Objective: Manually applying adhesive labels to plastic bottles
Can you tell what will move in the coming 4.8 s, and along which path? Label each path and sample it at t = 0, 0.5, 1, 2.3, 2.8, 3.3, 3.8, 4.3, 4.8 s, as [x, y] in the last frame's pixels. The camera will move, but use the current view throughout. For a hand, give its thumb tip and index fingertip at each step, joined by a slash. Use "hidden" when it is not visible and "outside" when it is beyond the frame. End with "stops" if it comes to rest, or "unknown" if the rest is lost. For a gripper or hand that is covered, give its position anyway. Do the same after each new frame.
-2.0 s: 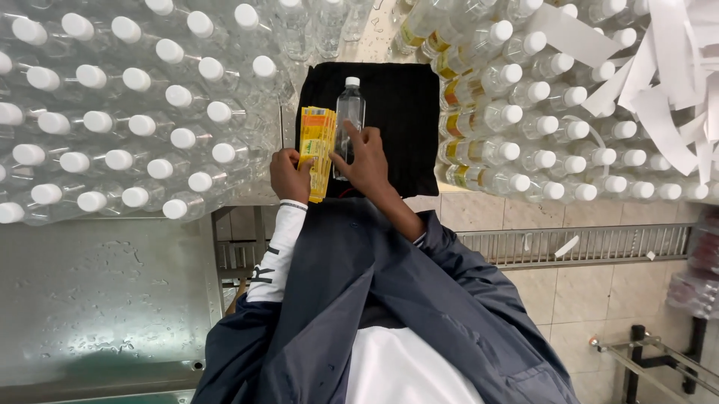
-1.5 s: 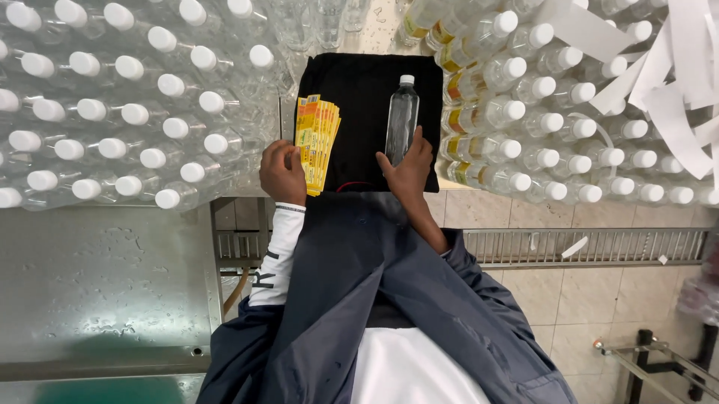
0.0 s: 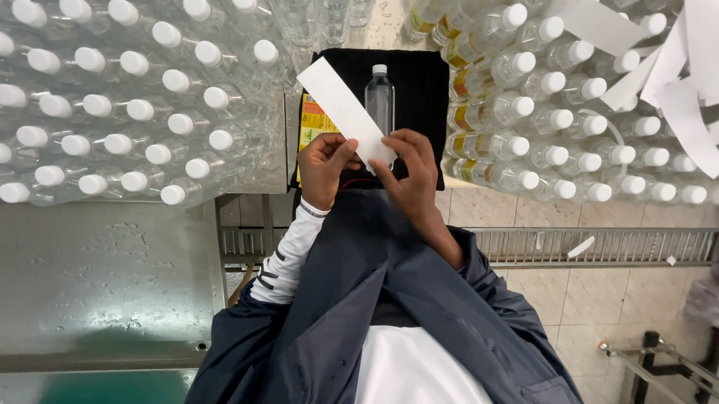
yellow adhesive label: [346, 112] [341, 119] [338, 116] [361, 169] [382, 191] [391, 154] [386, 161] [387, 144] [373, 107]
left hand: [354, 141]/[350, 144] [379, 156]/[374, 154] [378, 155]/[377, 154] [352, 156]/[348, 149] [374, 169]/[367, 152] [372, 163]/[373, 159] [383, 163]/[384, 162] [334, 143]/[334, 141] [343, 156]/[347, 150]
right hand: [374, 154]/[388, 133] [375, 161]/[382, 142] [384, 162]/[377, 151] outside [389, 172]/[388, 166] [387, 160]/[390, 154] [391, 164]/[383, 156] [563, 130]/[555, 125] [622, 99]/[676, 93]

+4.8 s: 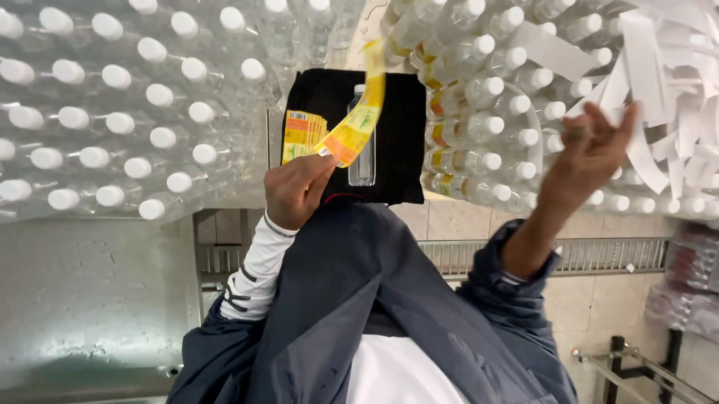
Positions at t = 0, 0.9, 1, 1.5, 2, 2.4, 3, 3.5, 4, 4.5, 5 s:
clear plastic bottle with white cap: [362, 137] [362, 137] [362, 137] [362, 137] [362, 137] [362, 137] [362, 137] [362, 137] [362, 137] [362, 137] [357, 122]
yellow adhesive label: [357, 121] [375, 169] [373, 161] [366, 159] [362, 161] [362, 161] [362, 161] [362, 162] [362, 162] [360, 162] [357, 155]
left hand: [329, 168]/[333, 161] [372, 166]/[367, 161] [365, 157]/[365, 154] [334, 165]/[329, 165] [331, 165]/[328, 167] [330, 166]/[328, 167] [330, 167]/[328, 168] [330, 168]/[327, 169] [330, 167]/[326, 168] [330, 166]/[327, 167] [330, 164]/[329, 161]
right hand: [580, 114]/[624, 110] [377, 164]/[376, 143] [385, 162]/[396, 124] [400, 158]/[398, 159] [393, 157]/[392, 160] [393, 159]/[393, 161] [393, 159]/[392, 161] [392, 158]/[392, 161] [392, 159]/[391, 162] [372, 156]/[366, 163] [365, 119]/[356, 131]

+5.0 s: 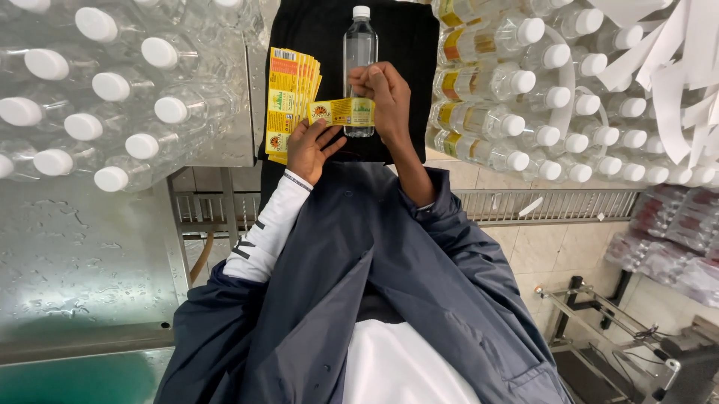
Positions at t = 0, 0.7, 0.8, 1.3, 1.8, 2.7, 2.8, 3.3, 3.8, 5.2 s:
clear plastic bottle with white cap: [361, 71] [365, 70] [375, 74] [396, 84] [364, 133] [355, 124] [358, 135] [368, 87] [416, 2] hidden
yellow adhesive label: [357, 111] [355, 109] [352, 104] [354, 104] [344, 180] [388, 165] [394, 176] [406, 122] [459, 16] hidden
left hand: [325, 119]/[323, 114] [316, 123]/[306, 109] [313, 137]/[297, 118] [384, 141]/[357, 98] [325, 94]/[378, 87] [389, 123]/[366, 76] [391, 143]/[380, 87] [410, 123]/[387, 45] [450, 29]/outside [282, 127]/[263, 112]
right hand: [372, 69]/[360, 83] [355, 58]/[379, 50] [368, 56]/[381, 60] [393, 83]/[432, 61] [358, 155]/[393, 89] [356, 160]/[395, 118] [353, 178]/[382, 130] [369, 139]/[382, 103] [359, 65]/[399, 24] [303, 68]/[326, 51]

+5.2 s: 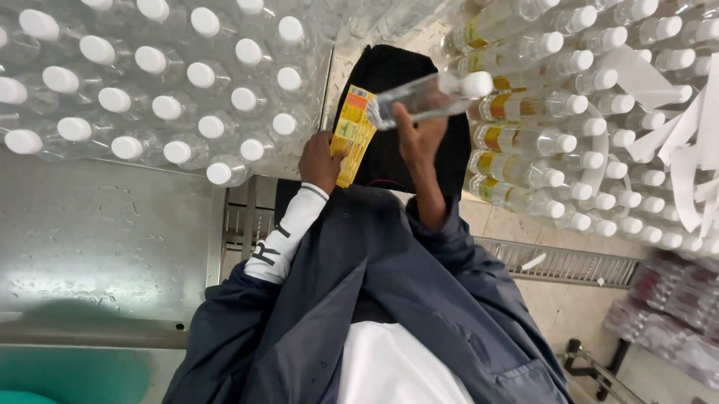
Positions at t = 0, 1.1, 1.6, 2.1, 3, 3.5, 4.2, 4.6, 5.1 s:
clear plastic bottle with white cap: [427, 99] [419, 128] stops
yellow adhesive label: [349, 132] [419, 177] [445, 148] [406, 115] [393, 124] [382, 140] [422, 175] [414, 150] [418, 178]
wide white backing strip: hidden hidden hidden hidden hidden hidden [522, 173] outside hidden
left hand: [345, 153]/[331, 139] [415, 153]/[418, 162] [436, 196]/[432, 193] [409, 169]/[404, 169] [418, 169]/[413, 166] [419, 170]/[417, 166] [372, 172]/[369, 173] [401, 163]/[399, 161] [409, 169]/[408, 166]
right hand: [386, 107]/[407, 97] [436, 168]/[426, 165] [466, 148]/[458, 146] [439, 155]/[447, 142] [412, 175]/[414, 159] [425, 175]/[421, 161] [598, 181]/[587, 181] [717, 161]/outside [423, 175]/[427, 165]

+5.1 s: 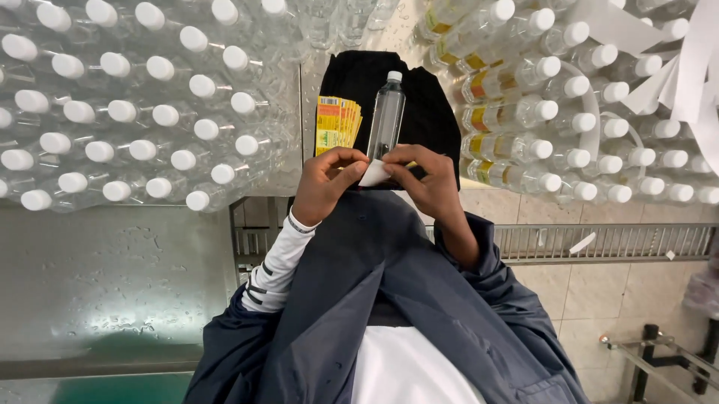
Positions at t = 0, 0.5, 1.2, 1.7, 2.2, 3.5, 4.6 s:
yellow adhesive label: [377, 172] [381, 173] [406, 149] [375, 117] [355, 169] [385, 155] [385, 155]
left hand: [366, 164]/[369, 162] [380, 177]/[383, 175] [343, 159]/[346, 160] [344, 172]/[348, 166] [338, 193]/[343, 179] [359, 155]/[351, 144] [367, 149]/[356, 133]
right hand: [382, 168]/[383, 157] [379, 182]/[381, 169] [561, 130]/[551, 131] [605, 104]/[617, 85] [414, 144]/[407, 136] [416, 152]/[417, 149] [409, 158]/[416, 150]

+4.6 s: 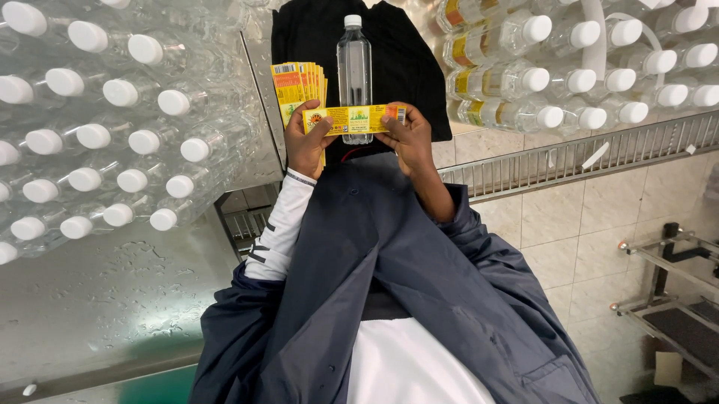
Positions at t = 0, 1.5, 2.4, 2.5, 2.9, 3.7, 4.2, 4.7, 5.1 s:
clear plastic bottle with white cap: [355, 80] [355, 80] [355, 80] [355, 80] [357, 81] [367, 123] [303, 84] [335, 113] [380, 152]
yellow adhesive label: [356, 119] [356, 119] [352, 119] [354, 120] [349, 121] [351, 180] [367, 110] [383, 151] [410, 191]
left hand: [334, 118]/[318, 101] [332, 117]/[319, 103] [333, 117]/[322, 104] [332, 118]/[323, 106] [326, 118]/[318, 109] [323, 124]/[386, 120] [308, 64]/[281, 54] [375, 128]/[343, 81] [417, 203]/[438, 142]
right hand: [384, 117]/[391, 105] [383, 116]/[389, 106] [356, 106]/[345, 114] [360, 77]/[348, 83] [334, 74]/[368, 47] [356, 143]/[380, 91] [342, 162]/[361, 129] [350, 146]/[387, 104] [362, 190]/[377, 153]

